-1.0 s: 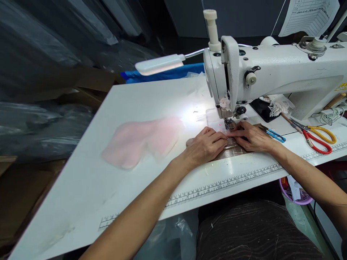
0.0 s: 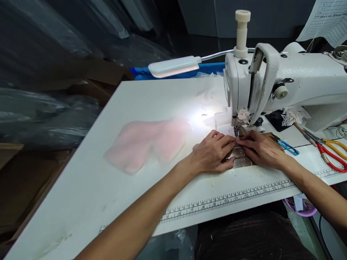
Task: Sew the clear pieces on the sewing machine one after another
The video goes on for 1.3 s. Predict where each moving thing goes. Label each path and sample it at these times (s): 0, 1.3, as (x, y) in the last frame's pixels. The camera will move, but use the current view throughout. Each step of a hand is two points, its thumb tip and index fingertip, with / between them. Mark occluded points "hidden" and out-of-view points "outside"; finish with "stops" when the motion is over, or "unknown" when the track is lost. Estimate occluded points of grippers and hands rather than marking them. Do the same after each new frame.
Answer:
clear sheer fabric piece: (237, 151) (233, 129)
left hand: (233, 156)/(236, 146) (233, 150)/(233, 135)
right hand: (243, 147)/(234, 142) (248, 127)/(253, 137)

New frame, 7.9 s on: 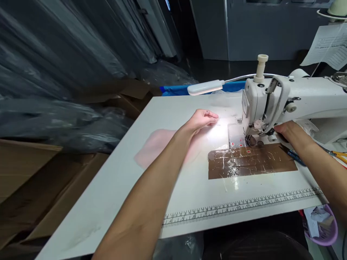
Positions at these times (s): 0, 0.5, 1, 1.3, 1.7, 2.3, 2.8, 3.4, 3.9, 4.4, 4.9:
clear sheer fabric piece: hidden hidden hidden (164, 149) (182, 145) (232, 163) (236, 163) (257, 177) (247, 162) (246, 158) (246, 159)
left hand: (218, 122)/(217, 118) (212, 120)/(213, 116) (160, 139)/(161, 138) (158, 139)/(160, 138) (175, 140)/(177, 139) (226, 175)/(228, 174) (231, 150)/(230, 154) (268, 182)/(256, 173) (244, 166)/(236, 157) (235, 142)/(234, 145) (233, 138)/(223, 143)

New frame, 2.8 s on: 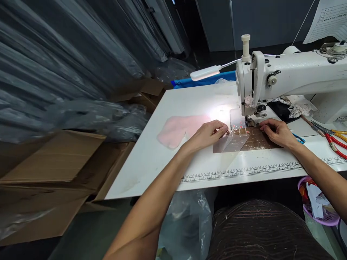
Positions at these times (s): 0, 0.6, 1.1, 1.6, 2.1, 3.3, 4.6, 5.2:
clear sheer fabric piece: (234, 141) (246, 145) (243, 139) (243, 137) (241, 135) (245, 137) stops
left hand: (228, 129)/(229, 134) (253, 146)/(246, 143) (240, 141)/(234, 135) (233, 122)/(232, 125) (229, 117)/(222, 122) (238, 120)/(241, 120) (235, 138)/(236, 138) (237, 142)/(239, 143)
right hand: (262, 126)/(257, 126) (247, 157)/(242, 150) (254, 135)/(255, 136) (251, 127)/(254, 129) (249, 119)/(254, 129) (257, 123)/(263, 129) (261, 132)/(260, 129) (261, 131)/(259, 132)

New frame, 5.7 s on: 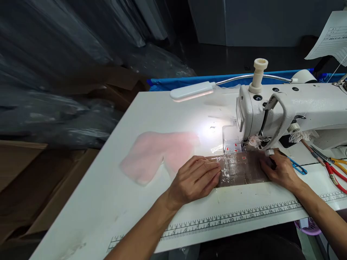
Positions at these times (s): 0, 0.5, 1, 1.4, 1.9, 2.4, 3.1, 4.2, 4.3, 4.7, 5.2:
clear sheer fabric piece: (239, 169) (243, 170) (252, 167) (246, 170) (236, 166) (234, 166) (234, 167) (234, 167) (238, 168) stops
left hand: (219, 170)/(222, 173) (224, 174)/(226, 172) (234, 179)/(241, 169) (232, 174)/(237, 165) (233, 173)/(226, 152) (228, 166)/(219, 147) (228, 164)/(218, 148) (224, 157)/(221, 149) (234, 163)/(233, 160) (240, 162)/(241, 154) (239, 158)/(243, 147)
right hand: (262, 158)/(267, 165) (261, 161)/(258, 156) (266, 158)/(262, 154) (263, 165)/(259, 157) (245, 163)/(238, 159) (249, 162)/(239, 154) (251, 165)/(241, 162) (253, 172)/(241, 171) (253, 172)/(241, 171) (253, 169)/(242, 170) (251, 165)/(239, 161)

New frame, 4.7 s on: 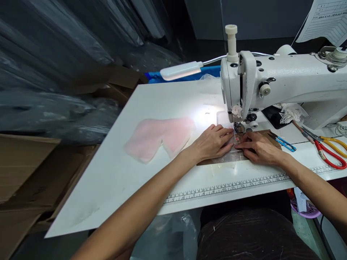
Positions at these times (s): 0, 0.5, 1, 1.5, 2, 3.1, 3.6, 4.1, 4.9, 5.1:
clear sheer fabric piece: (232, 149) (232, 147) (231, 146) (232, 145) (233, 145) (232, 145) (233, 141) (229, 138) (236, 147) (236, 147)
left hand: (232, 142)/(233, 136) (231, 139)/(235, 130) (231, 141)/(236, 131) (231, 141)/(237, 132) (234, 141)/(235, 131) (233, 140)/(234, 134) (234, 137)/(234, 129) (225, 128)/(227, 125) (232, 147)/(233, 149) (233, 147)/(234, 148)
right hand: (244, 148)/(234, 149) (242, 145)/(231, 141) (242, 145)/(231, 143) (242, 145)/(233, 142) (242, 144)/(234, 142) (243, 144)/(232, 141) (243, 143)/(233, 139) (250, 135)/(241, 132) (242, 142)/(234, 136) (243, 142)/(235, 136)

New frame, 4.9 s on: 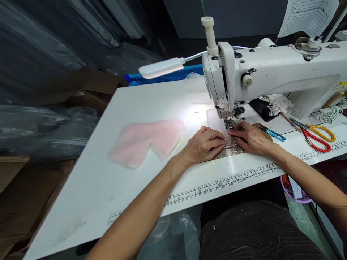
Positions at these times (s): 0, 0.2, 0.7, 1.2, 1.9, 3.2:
clear sheer fabric piece: (228, 143) (228, 143) (229, 143) (226, 142) (226, 141) (223, 123)
left hand: (224, 143)/(225, 145) (225, 143)/(226, 144) (226, 149)/(227, 147) (223, 150)/(225, 147) (222, 148)/(227, 138) (223, 141)/(225, 128)
right hand: (234, 137)/(226, 133) (235, 137)/(226, 133) (236, 139)/(225, 137) (234, 139)/(225, 135) (233, 137)/(225, 131) (234, 119)/(239, 130)

